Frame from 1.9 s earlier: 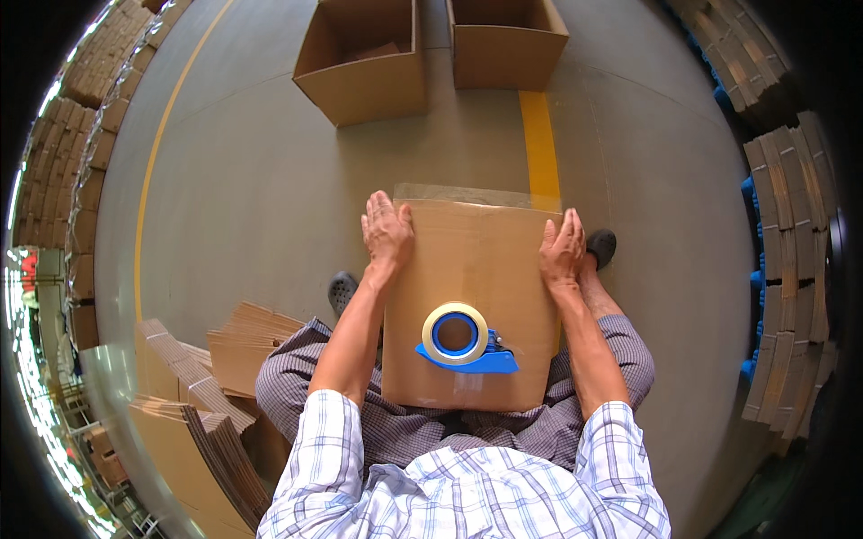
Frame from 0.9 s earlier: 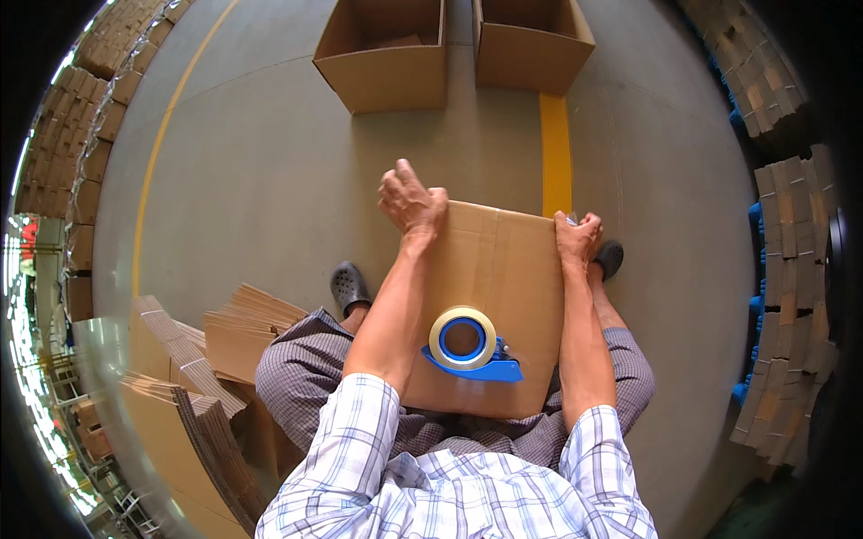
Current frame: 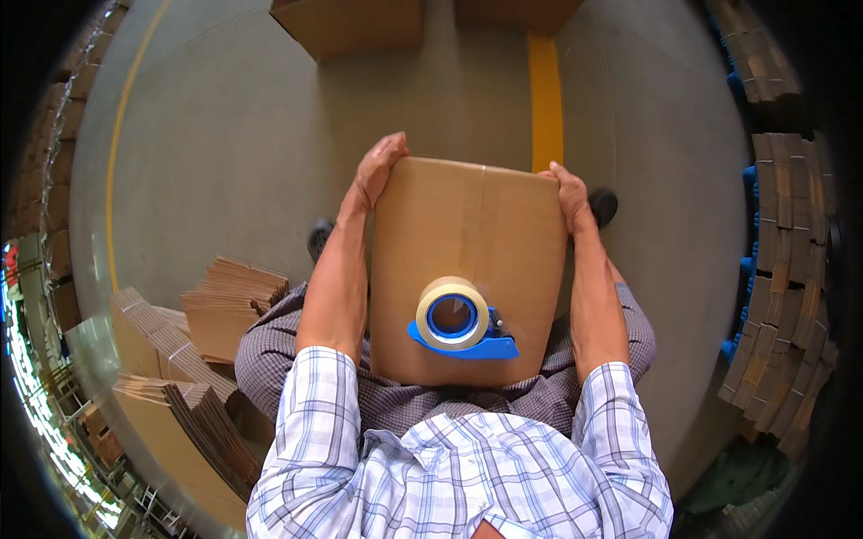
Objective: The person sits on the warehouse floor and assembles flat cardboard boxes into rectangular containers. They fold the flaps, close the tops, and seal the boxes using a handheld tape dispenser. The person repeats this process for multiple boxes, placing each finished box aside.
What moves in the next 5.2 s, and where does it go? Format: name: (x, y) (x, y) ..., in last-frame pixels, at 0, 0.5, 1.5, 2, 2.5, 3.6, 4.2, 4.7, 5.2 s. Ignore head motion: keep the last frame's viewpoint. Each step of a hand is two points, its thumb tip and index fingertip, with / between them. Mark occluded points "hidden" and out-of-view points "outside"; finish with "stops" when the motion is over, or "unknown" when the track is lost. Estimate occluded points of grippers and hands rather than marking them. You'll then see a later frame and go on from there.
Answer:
assembled cardboard box: (467, 263) (462, 235) (412, 219) (478, 162) (499, 117) (525, 68) (527, 55) (524, 63) (524, 63)
blue tape dispenser: (460, 323) (474, 326) (198, 337) (212, 332) (213, 328) (207, 323) (209, 323) (167, 366) (344, 396)
left hand: (399, 135)/(406, 136) (450, 306)/(457, 268) (225, 324)/(217, 317) (241, 316)/(234, 308) (242, 314)/(235, 307) (234, 331)/(221, 319) (241, 333)/(228, 320) (205, 337)/(201, 328) (375, 384)/(366, 387)
right hand: (554, 161)/(539, 181) (558, 234)/(533, 233) (506, 258)/(493, 256) (546, 229)/(539, 232) (661, 183)/(678, 172) (563, 140)/(563, 134) (566, 124)/(569, 117) (545, 239)/(545, 222) (592, 254)/(593, 243)

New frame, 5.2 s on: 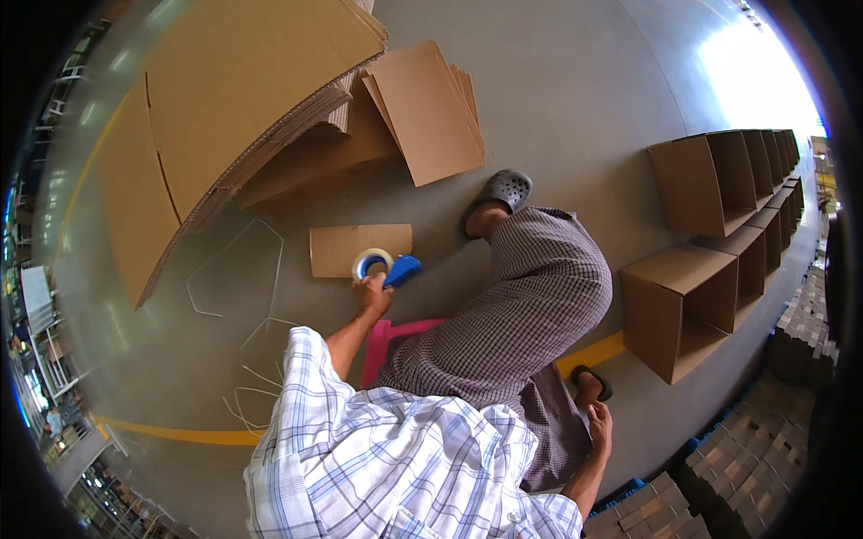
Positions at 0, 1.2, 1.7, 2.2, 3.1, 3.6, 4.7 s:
small cardboard sheet: (425, 113) (423, 110) (525, 155) (714, 278) (682, 325) stops
flattened cardboard box: (216, 115) (216, 115) (216, 115) (216, 115) (216, 115) (216, 115) (208, 93)
left hand: (392, 288)/(382, 281) (408, 170)/(402, 178) (440, 164)/(437, 168) (676, 224)/(670, 217) (604, 307)/(604, 303) (349, 135)/(345, 133) (377, 47)/(369, 30)
right hand: (590, 405)/(592, 401) (553, 403)/(557, 398) (544, 385)/(548, 381) (546, 369)/(552, 362) (560, 359)/(567, 351) (536, 377)/(541, 371) (543, 385)/(547, 379)

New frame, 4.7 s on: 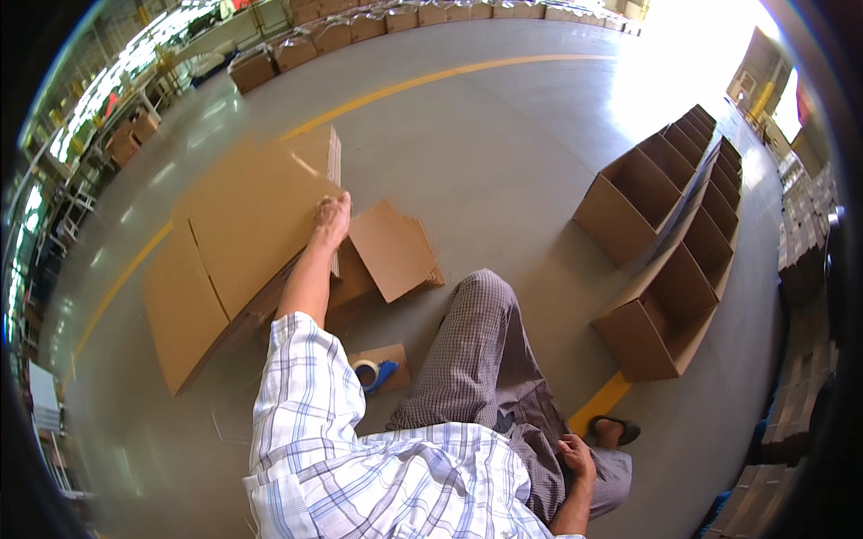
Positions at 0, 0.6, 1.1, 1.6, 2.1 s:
flattened cardboard box: (236, 243) (327, 282) (404, 297) (482, 313) (584, 366)
left hand: (346, 209)/(339, 197) (495, 301)/(500, 291) (511, 411)/(518, 396) (286, 307)/(278, 308) (356, 235)/(343, 241)
right hand: (558, 442)/(562, 437) (575, 346)/(549, 333) (550, 376)/(549, 356) (577, 447)/(581, 426) (600, 500)/(607, 482)

